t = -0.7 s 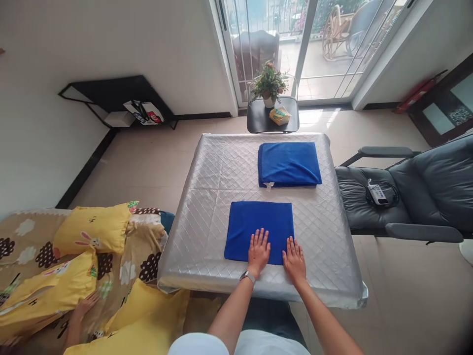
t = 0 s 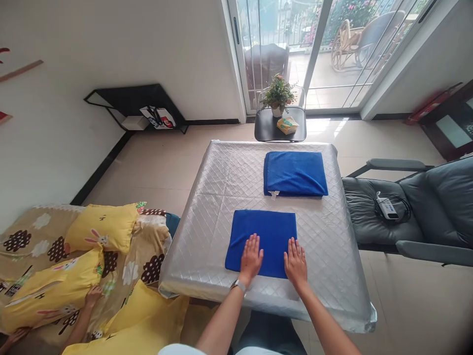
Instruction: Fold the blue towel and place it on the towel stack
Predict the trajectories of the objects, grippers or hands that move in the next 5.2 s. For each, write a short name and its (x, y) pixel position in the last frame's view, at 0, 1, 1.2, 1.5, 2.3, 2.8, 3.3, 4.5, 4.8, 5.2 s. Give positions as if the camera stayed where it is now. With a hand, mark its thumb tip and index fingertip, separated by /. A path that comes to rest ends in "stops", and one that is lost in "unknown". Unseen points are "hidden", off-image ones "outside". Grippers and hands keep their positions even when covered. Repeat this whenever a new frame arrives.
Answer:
left hand: (261, 251)/(259, 237) (265, 235)/(263, 222) (268, 231)/(265, 218) (239, 232)/(231, 221) (266, 224)/(263, 212) (259, 219)/(254, 208) (265, 225)/(264, 213) (242, 220)/(237, 210) (286, 226)/(286, 213) (251, 223)/(248, 212)
right hand: (287, 254)/(290, 240) (285, 233)/(289, 221) (285, 232)/(290, 221) (285, 232)/(289, 220) (285, 226)/(289, 215) stops

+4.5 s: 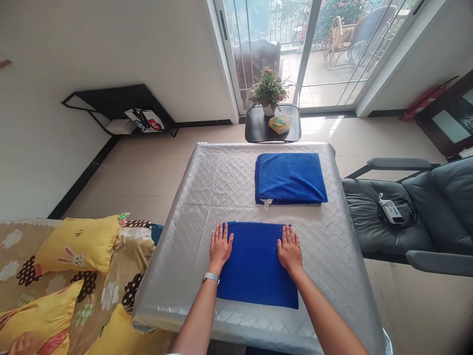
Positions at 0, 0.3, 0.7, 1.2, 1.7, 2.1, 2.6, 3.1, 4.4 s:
blue towel: (256, 262) (256, 262) (256, 262) (256, 262) (256, 262) (256, 262) (256, 262) (254, 262) (241, 296)
left hand: (231, 234)/(225, 222) (282, 241)/(281, 226) (241, 238)/(238, 224) (276, 252)/(274, 236) (232, 274)/(227, 258) (272, 281)/(273, 263) (222, 281)/(216, 264) (219, 302)/(224, 292) (172, 310)/(177, 299)
right hand: (280, 240)/(285, 227) (283, 242)/(284, 227) (280, 240)/(285, 226) (280, 255)/(282, 240) (278, 261)/(283, 246) (282, 287)/(287, 271) (283, 289)/(286, 271) (297, 311)/(289, 307) (324, 335)/(315, 323)

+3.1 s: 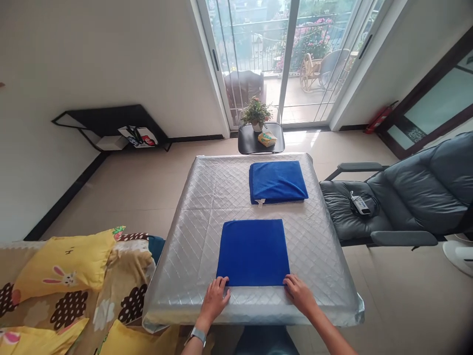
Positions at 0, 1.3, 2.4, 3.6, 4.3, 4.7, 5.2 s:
blue towel: (253, 252) (247, 262) (259, 255) stops
left hand: (225, 289)/(228, 281) (195, 279)/(198, 272) (234, 226)/(237, 222) (258, 231)/(255, 220) (233, 243)/(227, 232) (263, 259)/(261, 244) (232, 265)/(224, 254)
right hand: (290, 286)/(283, 284) (304, 274)/(298, 268) (285, 224)/(285, 222) (279, 235)/(280, 223) (279, 234)/(280, 222) (279, 259)/(282, 244) (279, 261)/(283, 247)

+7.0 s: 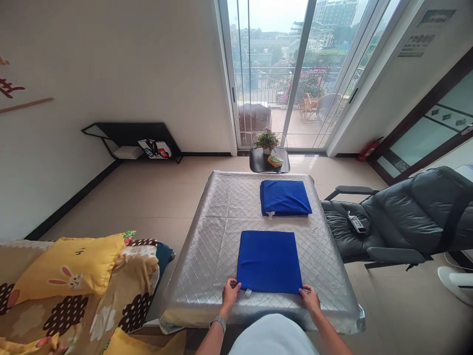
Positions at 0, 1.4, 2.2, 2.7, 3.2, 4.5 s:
blue towel: (269, 260) (264, 247) stops
left hand: (243, 280)/(237, 283) (241, 261)/(237, 265) (238, 273)/(235, 273) (262, 250)/(264, 247) (271, 237)/(270, 227) (268, 235)/(266, 225)
right hand: (300, 288)/(302, 289) (292, 265)/(292, 266) (294, 278)/(291, 278) (285, 238)/(284, 230) (282, 237)/(284, 227) (280, 237)/(282, 226)

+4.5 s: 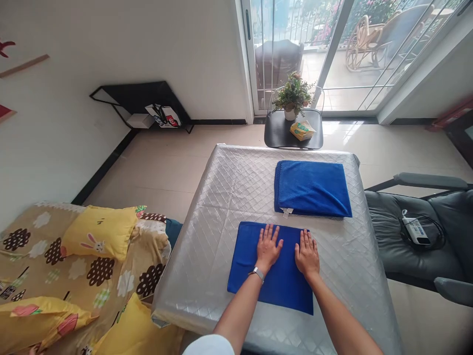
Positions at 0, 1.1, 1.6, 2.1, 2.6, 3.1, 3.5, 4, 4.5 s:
left hand: (281, 241)/(279, 227) (256, 238)/(250, 225) (258, 261)/(254, 247) (247, 264)/(240, 250) (247, 265)/(240, 251) (246, 264)/(240, 250) (247, 265)/(240, 250) (246, 264)/(238, 250) (287, 283)/(287, 266)
right hand: (298, 245)/(303, 231) (298, 245)/(302, 231) (298, 245)/(303, 231) (298, 245)/(302, 232) (298, 261)/(303, 246) (294, 284)/(301, 269) stops

